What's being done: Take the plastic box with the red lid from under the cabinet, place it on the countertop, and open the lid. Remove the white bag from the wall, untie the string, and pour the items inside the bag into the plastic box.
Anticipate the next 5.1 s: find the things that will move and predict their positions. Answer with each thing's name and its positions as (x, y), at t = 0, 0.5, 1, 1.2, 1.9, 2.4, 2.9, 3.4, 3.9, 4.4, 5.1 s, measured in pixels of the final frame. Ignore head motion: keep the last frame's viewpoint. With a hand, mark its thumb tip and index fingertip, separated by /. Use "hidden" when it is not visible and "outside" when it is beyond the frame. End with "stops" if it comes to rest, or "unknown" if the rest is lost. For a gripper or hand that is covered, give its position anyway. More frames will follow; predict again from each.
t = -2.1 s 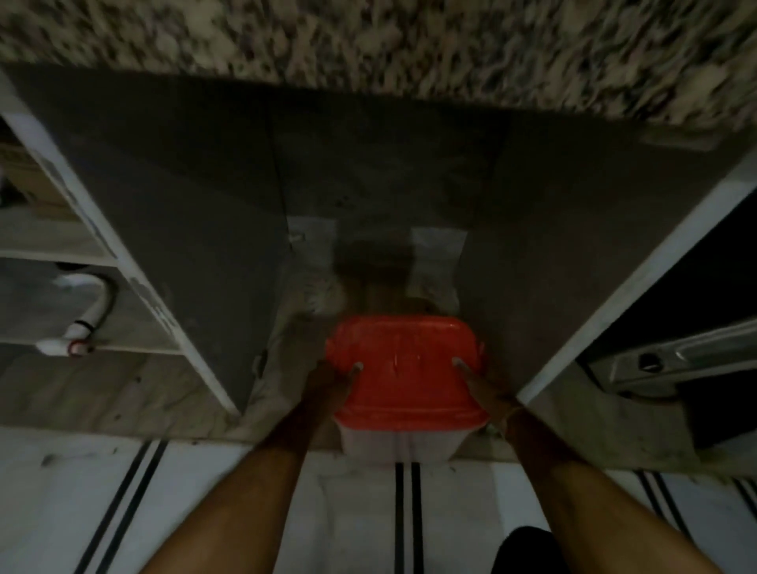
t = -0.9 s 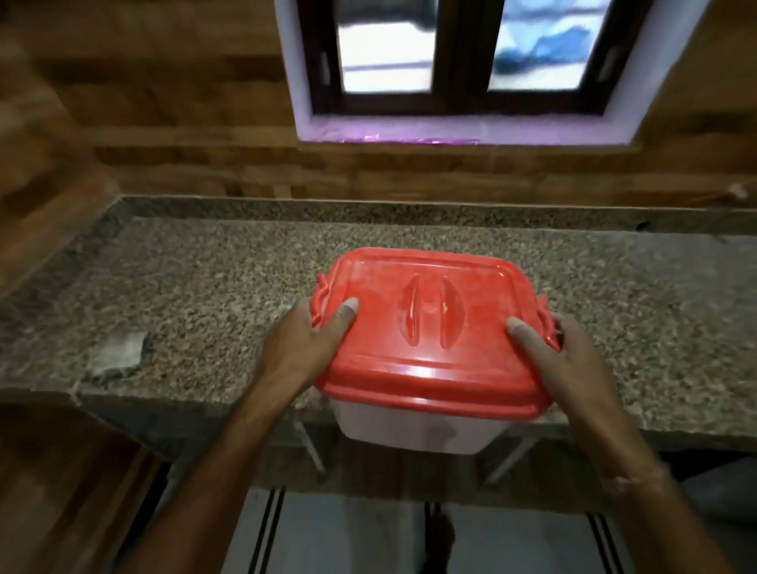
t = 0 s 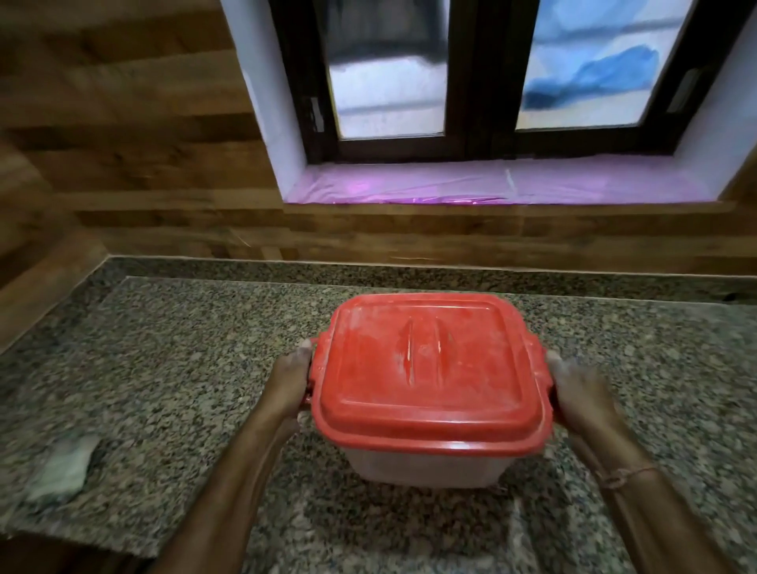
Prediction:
red plastic lid: (428, 365) (401, 361) (392, 341) (443, 327) (590, 416) (557, 429) (546, 408) stops
left hand: (307, 338)/(330, 367) (327, 330)/(312, 315) (317, 310)/(295, 282) (364, 285)/(328, 259) (542, 349)/(507, 307) (555, 352)/(514, 313) (527, 341)/(488, 298) (176, 334)/(138, 287) outside outside outside
right hand: (547, 353)/(542, 384) (486, 340)/(484, 327) (467, 329)/(488, 307) (521, 312)/(534, 299) (671, 417)/(671, 407) (635, 433)/(658, 420) (613, 372)/(632, 347) (269, 304)/(284, 258) outside outside outside

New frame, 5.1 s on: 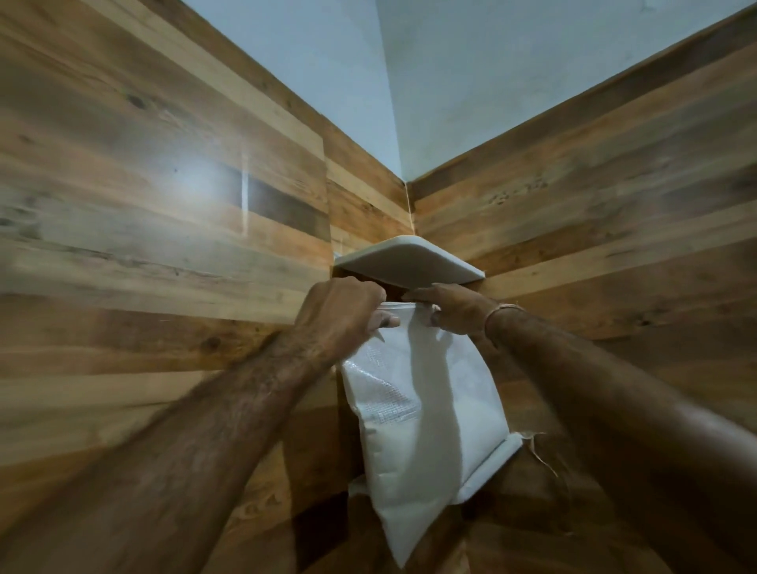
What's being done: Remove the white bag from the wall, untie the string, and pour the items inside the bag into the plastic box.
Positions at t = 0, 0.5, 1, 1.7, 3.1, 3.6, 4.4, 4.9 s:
white bag: (420, 414) (476, 403) hidden hidden hidden hidden hidden hidden
left hand: (399, 314)/(375, 315) (428, 288)/(391, 296) outside unknown
right hand: (429, 317)/(406, 300) (529, 296)/(575, 305) outside unknown

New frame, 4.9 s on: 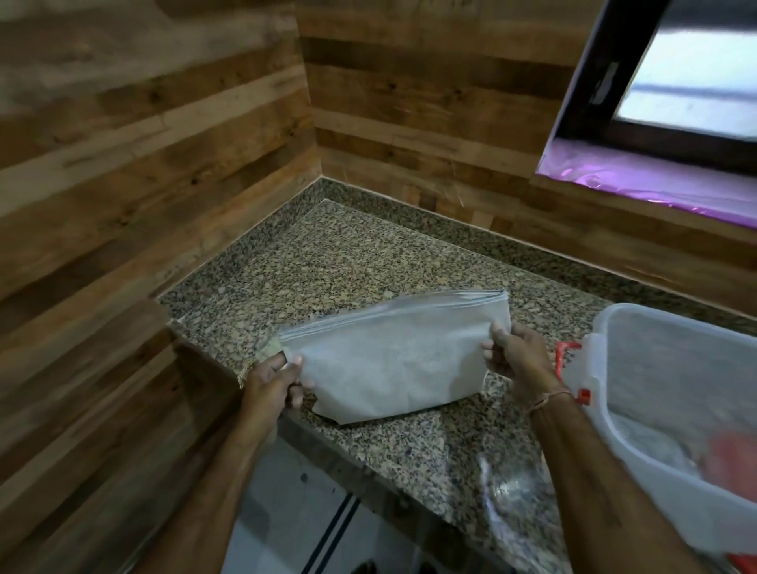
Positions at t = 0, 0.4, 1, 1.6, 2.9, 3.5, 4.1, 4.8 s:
white bag: (396, 357) (399, 366) (395, 383) (383, 396) outside outside outside outside
left hand: (303, 359)/(310, 364) (296, 359)/(310, 361) (303, 341)/(333, 384) (346, 386)/(348, 395) (704, 383)/(707, 346) (677, 347)/(647, 297) (678, 379)/(668, 324) outside/(755, 307)
right hand: (493, 323)/(490, 333) (512, 318)/(489, 330) (469, 336)/(483, 360) (445, 374)/(454, 376) outside outside outside outside

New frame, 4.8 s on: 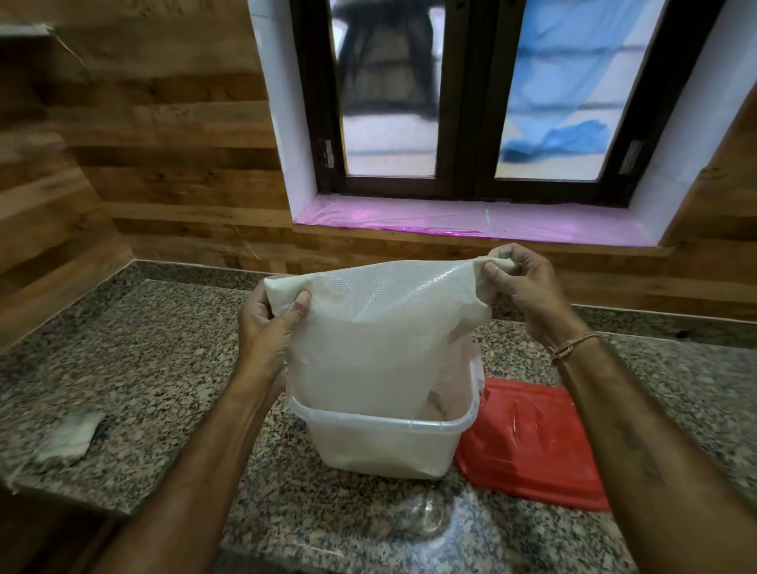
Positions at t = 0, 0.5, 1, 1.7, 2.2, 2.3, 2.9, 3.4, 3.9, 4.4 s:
left hand: (311, 296)/(301, 283) (300, 290)/(289, 274) (387, 284)/(379, 289) (359, 264)/(350, 275) (365, 267)/(359, 276) (373, 265)/(368, 273) (362, 260)/(360, 267) (388, 280)/(377, 283) (382, 274)/(368, 268) (345, 272)/(290, 214)
right hand: (483, 270)/(487, 265) (493, 256)/(495, 251) (461, 260)/(467, 246) (463, 299)/(470, 312) (460, 305)/(464, 316) (467, 302)/(470, 310) (410, 334)/(435, 352) (423, 291)/(457, 239) (403, 269)/(407, 256) (391, 249)/(402, 255)

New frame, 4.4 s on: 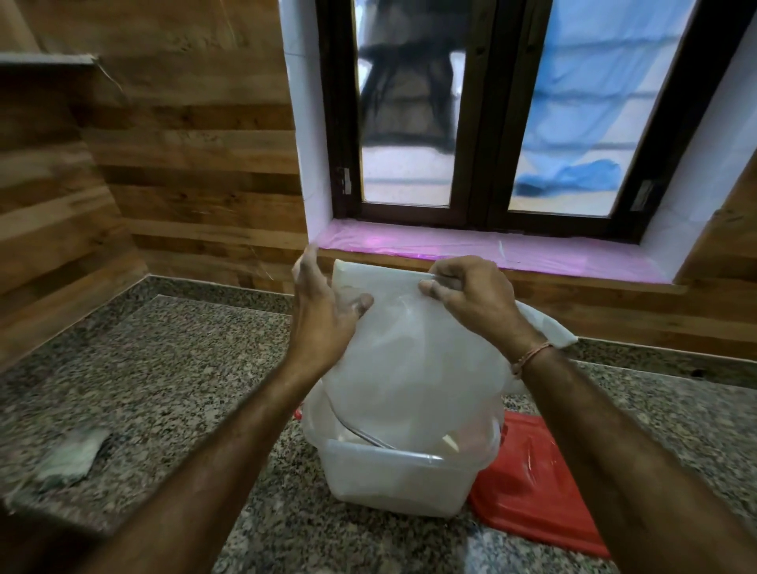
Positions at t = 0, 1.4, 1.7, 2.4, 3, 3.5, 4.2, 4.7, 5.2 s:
white bag: (414, 361) (389, 348) (397, 375) (397, 362) (400, 356) (402, 348) (400, 319) (241, 320) (210, 418)
left hand: (371, 300)/(320, 241) (361, 303)/(361, 303) (387, 346)/(401, 299) (387, 308)/(389, 307) (336, 347)/(330, 334) (328, 328)/(291, 296) (333, 320)/(335, 300) (178, 324)/(184, 305) (143, 436)/(149, 411)
right hand: (418, 279)/(428, 286) (421, 309)/(432, 261) (477, 318)/(462, 315) (473, 333)/(488, 308) (483, 337)/(483, 324) (487, 321)/(486, 316) (478, 281)/(476, 288) (302, 283)/(305, 292) (274, 413)/(288, 420)

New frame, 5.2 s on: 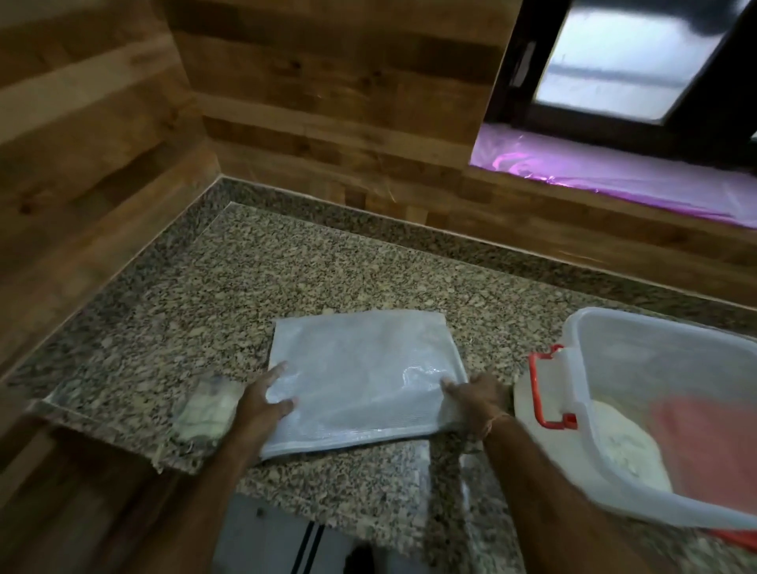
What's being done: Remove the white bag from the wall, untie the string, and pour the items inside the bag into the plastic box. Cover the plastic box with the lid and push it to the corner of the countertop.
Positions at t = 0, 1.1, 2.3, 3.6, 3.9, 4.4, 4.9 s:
red plastic lid: (716, 462) (716, 462) (755, 477) (684, 394) (689, 398) (688, 399) (687, 406)
left hand: (294, 400)/(289, 366) (571, 348)/(534, 291) outside (681, 381)/(584, 333) (674, 373)/(578, 329) (657, 382)/(580, 354) (648, 379)/(587, 334)
right hand: (439, 381)/(454, 389) (707, 324)/(731, 288) outside outside outside outside outside

